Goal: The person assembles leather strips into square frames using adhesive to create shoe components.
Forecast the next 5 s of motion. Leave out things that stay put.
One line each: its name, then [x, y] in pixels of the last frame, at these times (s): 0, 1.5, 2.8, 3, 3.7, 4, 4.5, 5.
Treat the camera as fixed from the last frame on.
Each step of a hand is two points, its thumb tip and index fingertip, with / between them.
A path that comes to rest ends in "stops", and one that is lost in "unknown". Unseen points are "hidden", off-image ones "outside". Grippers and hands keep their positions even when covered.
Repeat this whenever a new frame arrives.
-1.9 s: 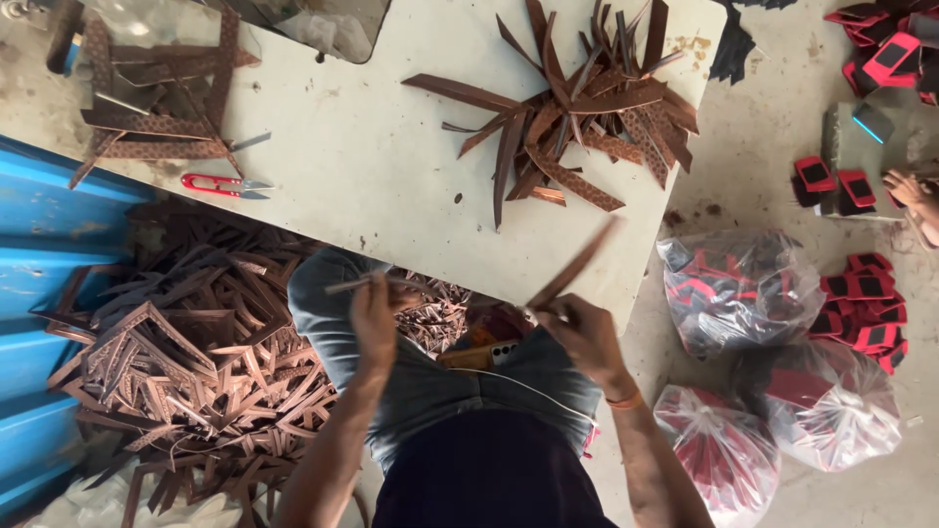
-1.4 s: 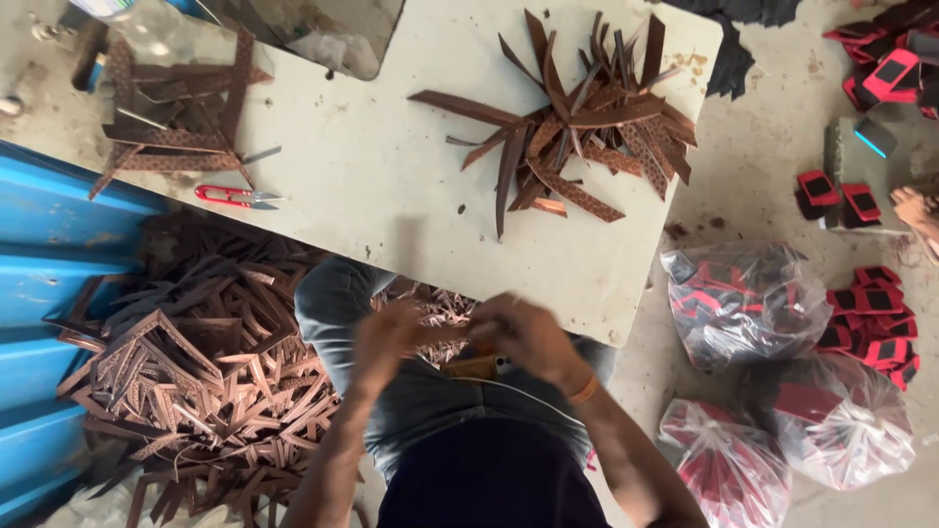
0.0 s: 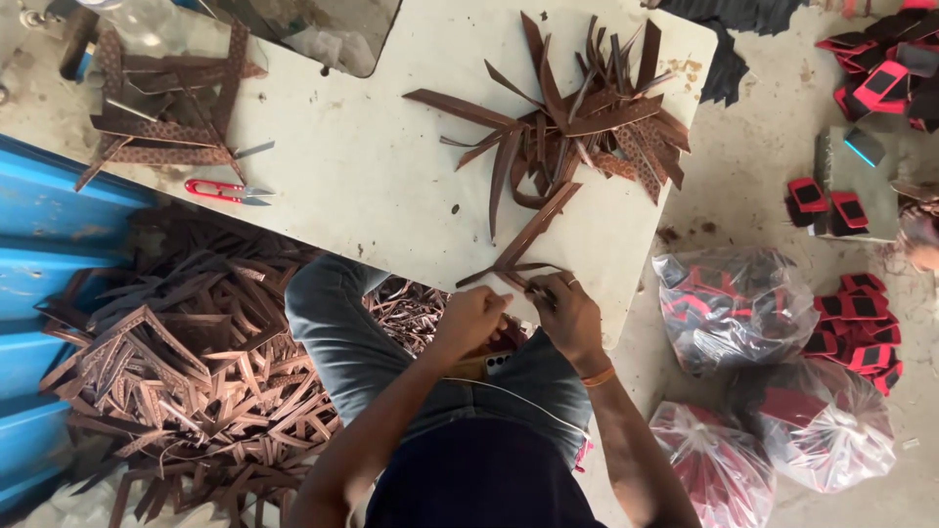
small metal cutting blade: [534, 290] [528, 283] [527, 281] [527, 282] [532, 282] [524, 278] stops
left hand: [508, 294]/[504, 303] [513, 274]/[507, 277] [513, 271]/[509, 276] [514, 272]/[511, 277] [509, 273]/[504, 281] [507, 272]/[506, 271] [505, 271]/[503, 272] [499, 266]/[503, 270]

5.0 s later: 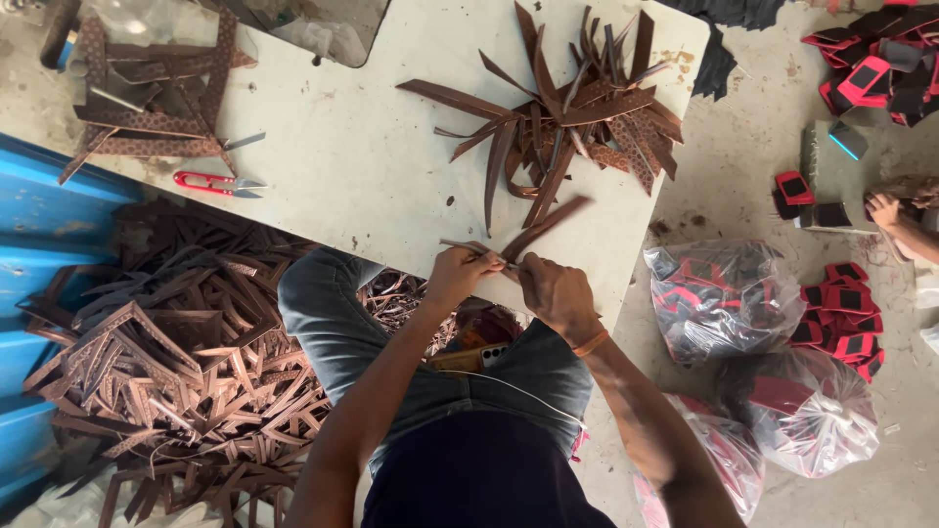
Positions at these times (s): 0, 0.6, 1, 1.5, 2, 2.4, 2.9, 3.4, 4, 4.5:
V-shaped brown leather strip: [518, 245] [518, 244] [515, 245] [514, 246] [511, 242] [508, 251] [400, 264] [254, 295] [25, 342] [25, 342]
V-shaped brown leather strip: [500, 119] [500, 119] [500, 119] [500, 119] [500, 119] [500, 119] [500, 119] [486, 128] [503, 244] [498, 242]
small metal cutting blade: [514, 267] [510, 265] [513, 270] [506, 266] [506, 259] [522, 280] [502, 283] [525, 205] [527, 240] [528, 266]
thin leather trimming: [464, 245] [467, 254] [466, 255] [454, 249] [442, 255] [417, 290] hidden hidden hidden hidden
left hand: [493, 255]/[498, 258] [495, 259]/[493, 261] [487, 257]/[485, 260] [482, 253]/[480, 266] [468, 254]/[473, 261] [436, 299]/[433, 307] [364, 304]/[377, 306] [345, 275]/[355, 269] [497, 248]/[501, 235] [488, 257]/[470, 257]
right hand: [518, 272]/[529, 273] [513, 268]/[529, 269] [510, 272]/[525, 267] [508, 269]/[522, 265] [505, 262]/[520, 256] [510, 286]/[529, 270] [485, 287]/[483, 275] [519, 206]/[513, 191] [535, 258]/[542, 233] [511, 273]/[517, 261]

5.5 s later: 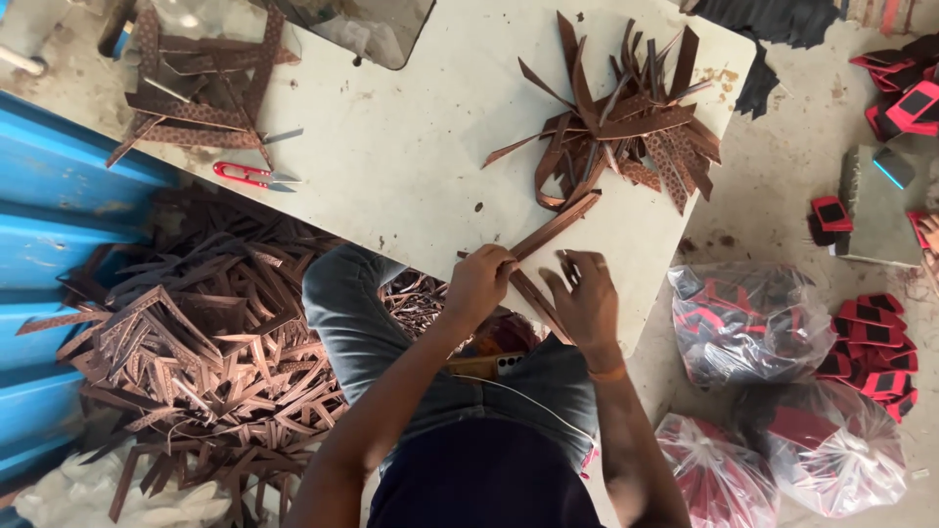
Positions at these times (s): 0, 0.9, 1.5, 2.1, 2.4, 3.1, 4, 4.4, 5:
small metal cutting blade: [569, 268] [520, 271] [529, 272] [531, 274] [524, 270] [512, 264] stops
thin leather trimming: hidden hidden hidden hidden hidden [474, 252] [469, 271] [483, 264] [475, 267]
left hand: [512, 264]/[511, 262] [516, 262]/[506, 259] [505, 263]/[506, 261] [502, 262]/[504, 258] [504, 264]/[503, 261] [496, 249]/[499, 257] [491, 260]/[497, 266] [494, 252]/[493, 256] [491, 255]/[493, 259]
right hand: [540, 270]/[551, 256] [518, 275]/[528, 275] [523, 273]/[530, 269] [523, 279]/[534, 273] [514, 278]/[530, 275] [514, 273]/[530, 273] [513, 269]/[528, 265] stops

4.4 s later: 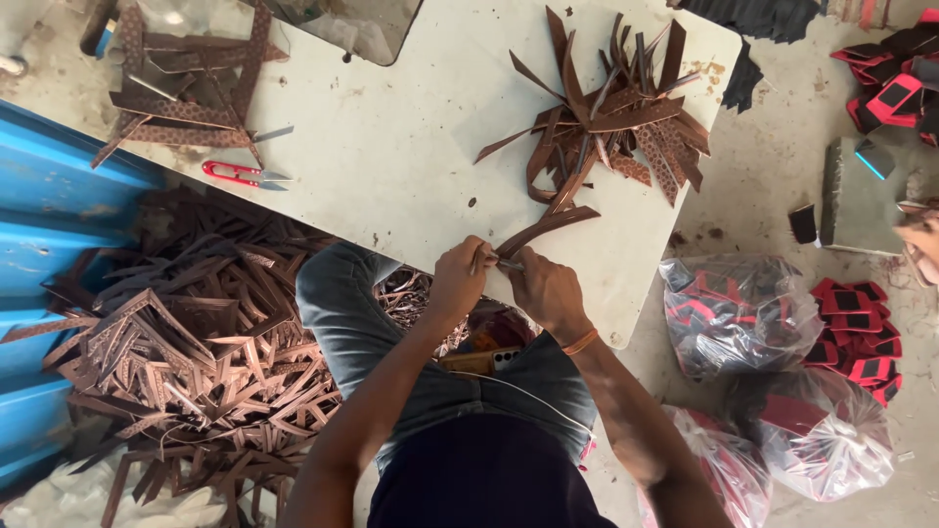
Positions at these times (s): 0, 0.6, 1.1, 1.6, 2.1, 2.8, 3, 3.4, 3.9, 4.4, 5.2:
V-shaped brown leather strip: [511, 246] [511, 245] [505, 250] [509, 251] [509, 251] [511, 270] [523, 302] [484, 323] [151, 307] hidden hidden
V-shaped brown leather strip: [591, 123] [591, 123] [591, 123] [591, 123] [591, 123] [591, 123] [591, 123] [591, 123] [607, 129] [612, 158] [503, 242]
small metal cutting blade: [508, 264] [508, 261] [503, 264] [498, 262] [506, 266] [514, 288] [533, 324] hidden hidden hidden [546, 286]
thin leather trimming: [477, 260] [469, 263] [460, 262] [456, 254] [461, 260] [437, 274] [424, 265] hidden hidden hidden hidden
left hand: [487, 247]/[486, 252] [484, 251]/[486, 255] [473, 248]/[474, 255] [473, 242]/[474, 253] [476, 244]/[475, 255] [457, 261]/[471, 269] [392, 265]/[411, 271] [447, 319]/[446, 316] [232, 329]/[245, 324] [423, 296]/[426, 282] [499, 258]/[499, 264]
right hand: [507, 269]/[521, 263] [502, 265]/[521, 259] [504, 269]/[516, 261] [500, 268]/[512, 259] [499, 268]/[513, 251] [501, 295]/[515, 276] [515, 331]/[522, 321] [493, 352]/[493, 342] [619, 162]/[631, 141] [655, 171]/[646, 155] [531, 285]/[537, 272]

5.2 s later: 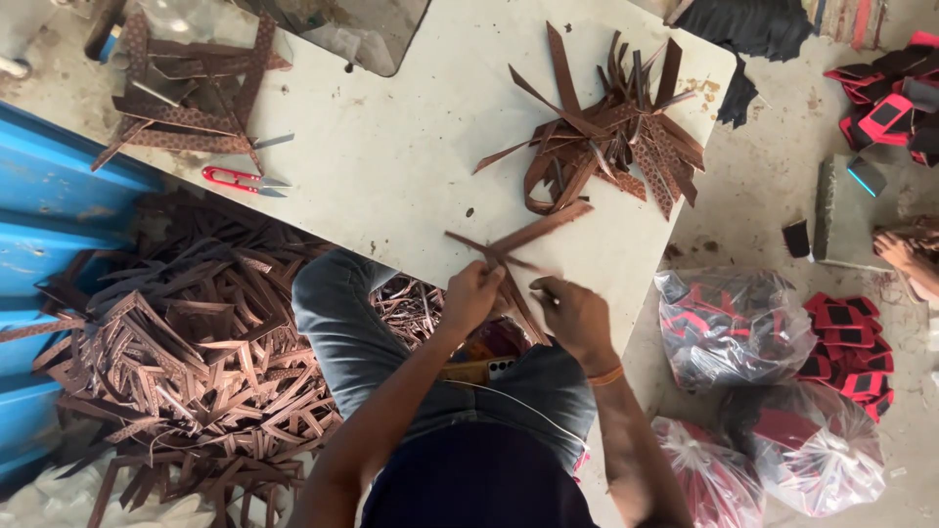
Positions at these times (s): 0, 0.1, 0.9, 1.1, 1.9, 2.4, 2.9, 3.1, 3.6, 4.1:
V-shaped brown leather strip: [503, 251] [504, 252] [523, 256] [523, 255] [533, 255] stops
small metal cutting blade: [544, 296] [547, 291] [565, 273] [558, 279] [555, 267] [546, 291] [536, 280] [538, 284] [536, 283] [530, 280]
left hand: [498, 267]/[499, 273] [502, 272]/[496, 278] [516, 274]/[513, 263] [516, 278]/[512, 264] [526, 278]/[522, 265] [520, 267]/[520, 264] [514, 282]/[516, 267] [517, 273]/[515, 269] stops
right hand: [530, 295]/[536, 282] [538, 295]/[541, 284] [552, 273]/[554, 261] [549, 276]/[557, 269] [535, 266]/[534, 281] [536, 294]/[548, 270] [533, 282]/[539, 277] stops

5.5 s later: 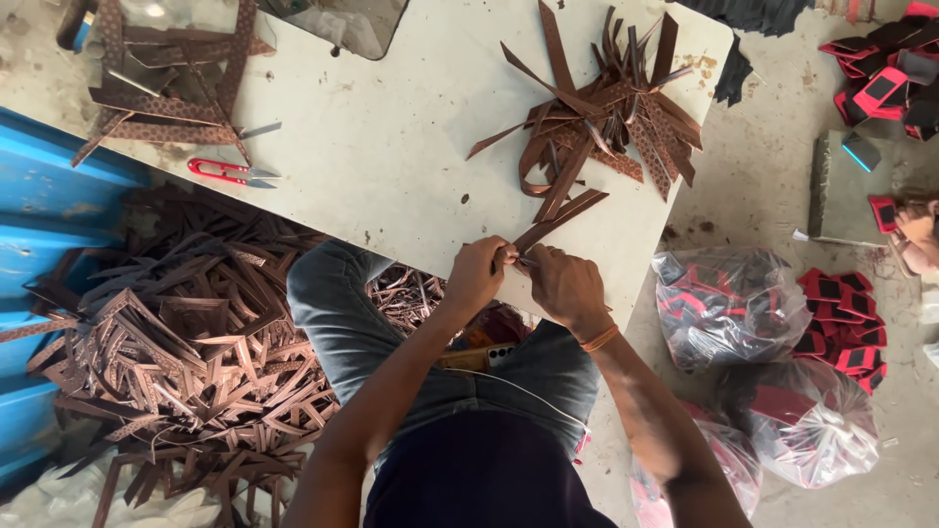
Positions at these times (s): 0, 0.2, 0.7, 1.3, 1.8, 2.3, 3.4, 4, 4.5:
small metal cutting blade: [525, 263] [522, 258] [525, 257] [527, 260] [519, 260] [515, 259] [515, 252] [511, 251] [525, 285]
thin leather trimming: hidden [484, 244] [487, 253] [486, 253] [485, 248] [474, 240] [482, 256] [469, 250] [427, 287]
left hand: [505, 248]/[509, 249] [501, 239]/[505, 246] [502, 242]/[503, 248] [497, 242]/[500, 239] [496, 239]/[496, 235] [491, 230]/[494, 239] [490, 261]/[490, 242] [477, 235]/[482, 241] [426, 291]/[421, 287]
right hand: [524, 264]/[536, 260] [526, 264]/[533, 261] [519, 262]/[534, 250] [521, 267]/[534, 254] [515, 266]/[527, 258] [509, 260]/[525, 257] [510, 257]/[522, 246] [505, 258]/[515, 244] [516, 289]/[530, 270]

